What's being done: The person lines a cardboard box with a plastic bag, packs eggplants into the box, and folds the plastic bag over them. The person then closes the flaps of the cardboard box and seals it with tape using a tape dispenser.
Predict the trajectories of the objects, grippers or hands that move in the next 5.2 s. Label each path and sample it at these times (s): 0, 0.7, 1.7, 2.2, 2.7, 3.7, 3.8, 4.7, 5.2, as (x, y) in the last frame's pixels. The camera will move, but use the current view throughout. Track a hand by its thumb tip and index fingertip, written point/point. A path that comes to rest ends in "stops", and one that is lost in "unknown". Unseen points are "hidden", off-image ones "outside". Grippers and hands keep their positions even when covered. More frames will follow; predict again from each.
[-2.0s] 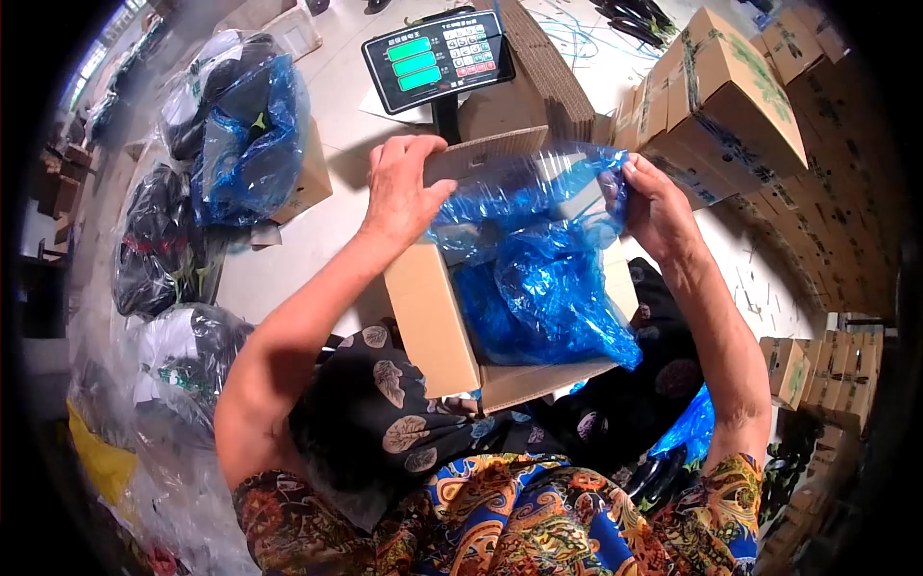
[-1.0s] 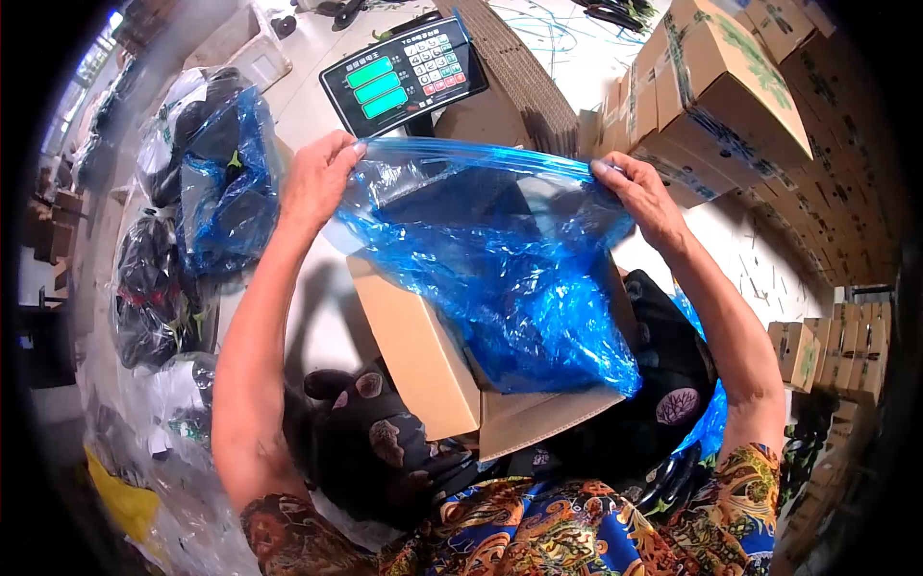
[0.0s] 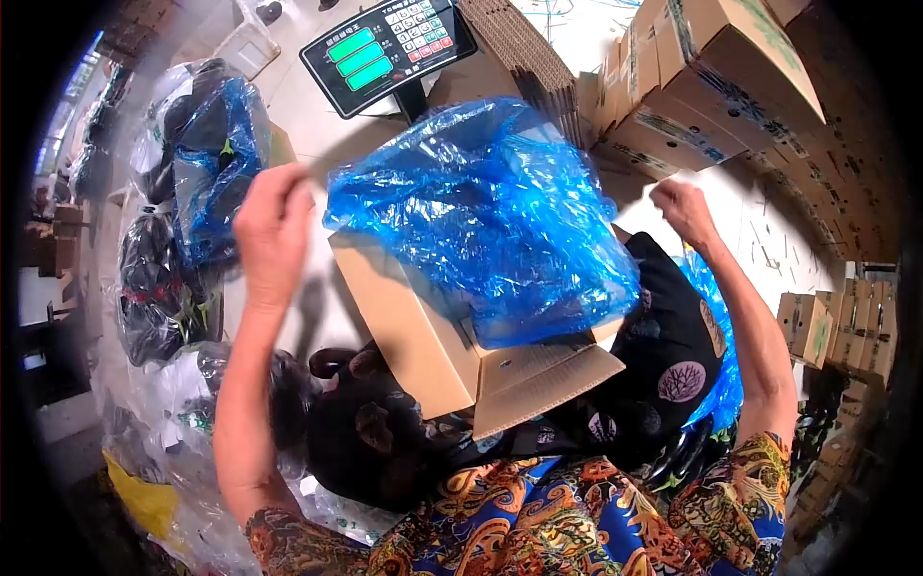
open cardboard box: (469, 310) (469, 310) (469, 310) (469, 310) (469, 310) (473, 293) (473, 286) (490, 301) (431, 276)
blue plastic bag: (487, 223) (526, 264) (465, 368) (500, 302) (505, 290) (470, 289) (470, 280) (484, 294) (408, 282)
left hand: (301, 188)/(304, 172) (458, 362)/(450, 351) (484, 508)/(506, 505) (457, 463)/(469, 449) (374, 381)/(361, 337) (360, 248)/(334, 211) (367, 226)/(355, 197) (408, 247)/(422, 252) (381, 449)/(369, 439)
right hand: (653, 192)/(656, 194) (646, 256)/(651, 227) (537, 345)/(500, 340) (637, 371)/(636, 366) (648, 308)/(649, 293) (602, 248)/(620, 225) (583, 213)/(602, 181) (558, 214)/(550, 178) (500, 309)/(497, 296)

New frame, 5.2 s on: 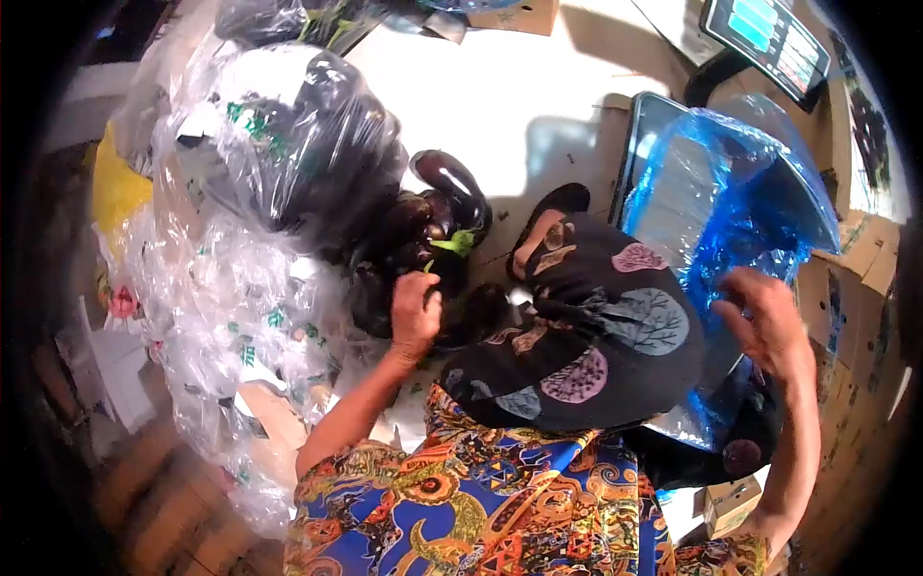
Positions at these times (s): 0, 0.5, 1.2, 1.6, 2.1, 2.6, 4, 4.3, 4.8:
long dark eggplant: (404, 220) (396, 222) (402, 213) (696, 142) (735, 263) hidden hidden hidden hidden
left hand: (435, 296)/(435, 278) (377, 253)/(361, 228) (373, 213)/(416, 226) (718, 213)/(713, 76) (430, 175)/(441, 162) (455, 213)/(446, 195) (504, 155)/(494, 137) (502, 150)/(489, 128) (488, 136)/(451, 134)
right hand: (728, 305)/(734, 294) (675, 271)/(681, 262) (721, 276)/(722, 272) (817, 268)/(766, 182) (734, 266)/(720, 271) (680, 234)/(674, 224) (696, 271)/(694, 259) (693, 273)/(688, 259) (690, 277)/(688, 271)

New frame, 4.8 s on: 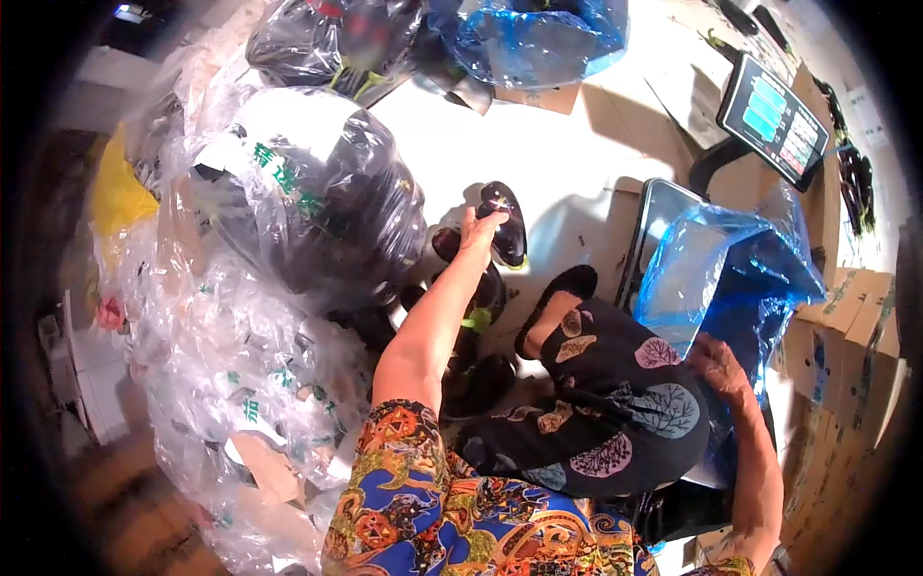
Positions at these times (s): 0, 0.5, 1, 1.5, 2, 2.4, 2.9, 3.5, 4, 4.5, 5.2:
blue plastic bag: (728, 281) (728, 281) (728, 281) (728, 281) (728, 281) (728, 281) (728, 281) (728, 281) (742, 340) (726, 302) (726, 302)
small dark eggplant: (503, 223) (507, 116) stops
plump scarred eggplant: (419, 376) (419, 376) (429, 372) (435, 345) (712, 294) (800, 363) (727, 368) (702, 380) (708, 379) (708, 379) hidden
curved purple eggplant: (450, 245) (450, 245) (450, 245) (450, 245) (450, 245) (450, 245) (450, 245) (528, 243) (532, 186) (847, 365) (732, 342)
left hand: (508, 216)/(468, 208) (419, 261)/(421, 246) (430, 374)/(422, 339) (431, 363)/(432, 334) (697, 244)/(695, 230) (790, 359)/(783, 300) (619, 272)/(617, 258) (515, 249)/(484, 236) (515, 191)/(529, 196) (779, 362)/(830, 296) (688, 294)/(703, 267)
right hand: (690, 355)/(686, 349) (696, 355)/(692, 351) (696, 350)/(693, 347) (702, 354)/(698, 336) (788, 344)/(762, 300) (812, 342)/(792, 294) (738, 349)/(731, 329) (698, 354)/(720, 322) (816, 289)/(811, 279) (842, 352)/(816, 325) (685, 386)/(703, 367)

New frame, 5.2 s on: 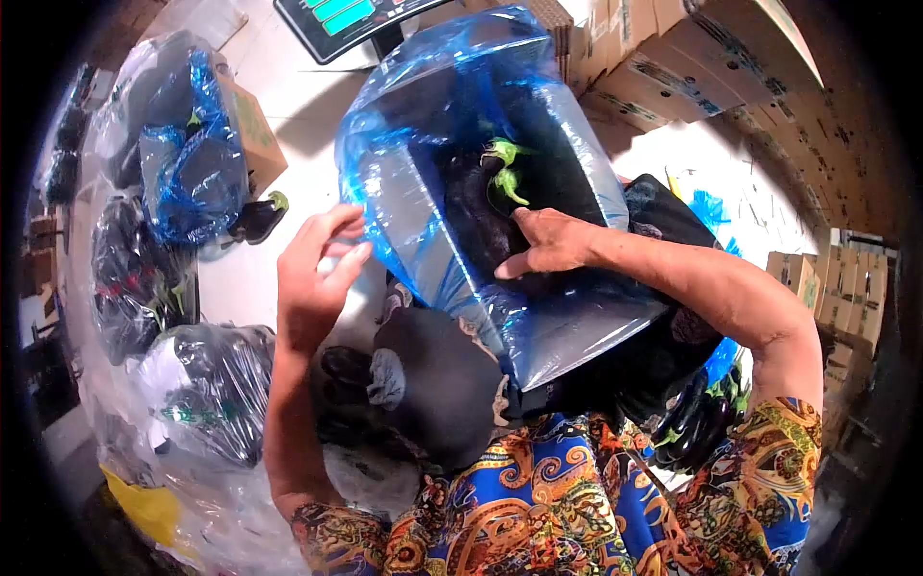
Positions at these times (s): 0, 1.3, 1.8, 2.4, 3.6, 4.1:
curved purple eggplant: (476, 209) hidden hidden hidden (495, 257) (495, 257)
large long-stemmed eggplant: hidden (355, 414) (308, 385) (537, 141) (570, 166) (576, 155)
left hand: (364, 247)/(356, 211) (363, 414)/(360, 418) (307, 418)/(317, 385) (490, 116)/(506, 103) (518, 166)/(520, 129) (507, 190)/(522, 124)
right hand: (507, 275)/(526, 232) (534, 270)/(512, 250) (526, 263)/(512, 226) (586, 95)/(518, 82) (564, 145)/(577, 101) (670, 153)/(621, 112)

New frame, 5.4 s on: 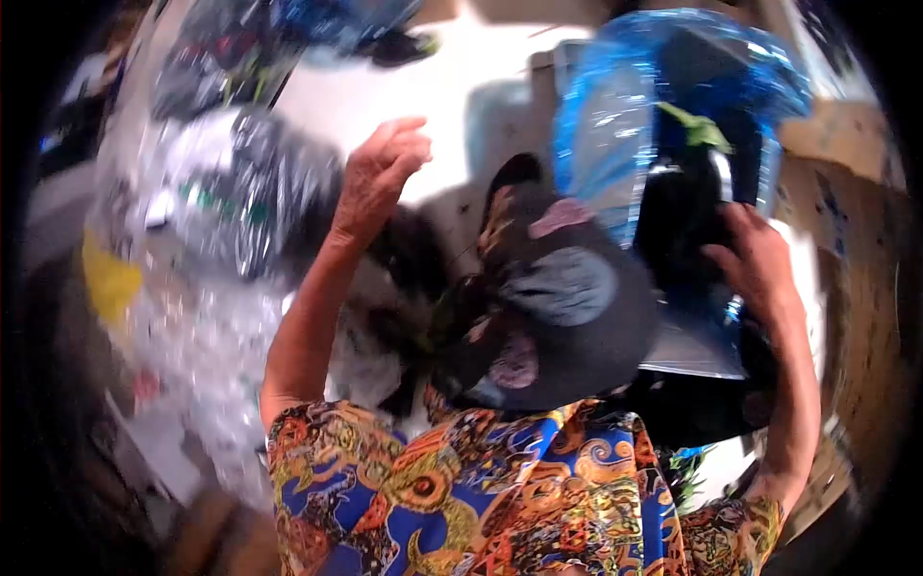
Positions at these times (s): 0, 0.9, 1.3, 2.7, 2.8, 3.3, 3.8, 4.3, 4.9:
hook-shaped purple eggplant: (457, 310) (446, 292) (395, 174) (587, 51) (544, 59) (476, 93) (409, 115) (375, 118) (375, 118)
slender purple eggplant: hidden hidden hidden hidden hidden hidden hidden (382, 326) (399, 303)
left hand: (423, 156)/(423, 129) (442, 334)/(429, 309) (315, 231)/(396, 230) (617, 170)/(576, 8) (553, 167)/(527, 3) (364, 93)/(428, 46) (338, 111)/(365, 96) (350, 159)/(358, 149) (415, 306)/(389, 303)
right hand: (713, 249)/(723, 210) (707, 261)/(706, 230) (698, 254)/(696, 223) (639, 159)/(705, 48) (626, 166)/(651, 54) (580, 138)/(554, 78) (664, 219)/(661, 193) (664, 231)/(655, 212) (676, 281)/(662, 251)

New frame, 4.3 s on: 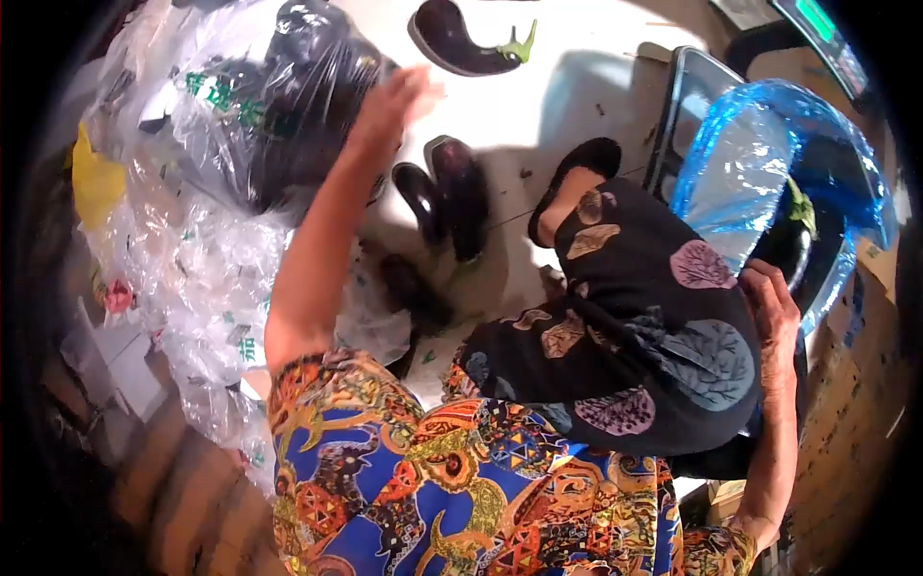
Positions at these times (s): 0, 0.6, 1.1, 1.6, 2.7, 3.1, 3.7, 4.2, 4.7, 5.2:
open cardboard box: (772, 202) (772, 202) (772, 202) (772, 202) (772, 202) (772, 202) (772, 202) (772, 202) (772, 202) (761, 252)
blue plastic bag: (779, 187) (779, 187) (779, 187) (779, 187) (779, 187) (755, 232) (768, 237) (764, 249) (763, 226) (735, 237)
slender purple eggplant: (414, 292) (421, 254) (415, 211) (518, 122) (794, 261) (814, 273) stops
left hand: (423, 84)/(431, 73) (437, 261)/(407, 249) (443, 237)/(431, 235) (489, 216)/(507, 177) (751, 182)/(745, 156) (774, 159)/(767, 135) (804, 211)/(825, 203) (831, 262)/(850, 246) (852, 168)/(879, 160) (851, 197)/(819, 158)
right hand: (744, 291)/(746, 273) (733, 337)/(731, 305) (733, 322)/(730, 297) (762, 307)/(764, 281) (747, 296)/(770, 278) (795, 331)/(800, 320) (858, 328)/(853, 314) (816, 329)/(866, 294) (879, 280)/(875, 277) (860, 241)/(850, 233)

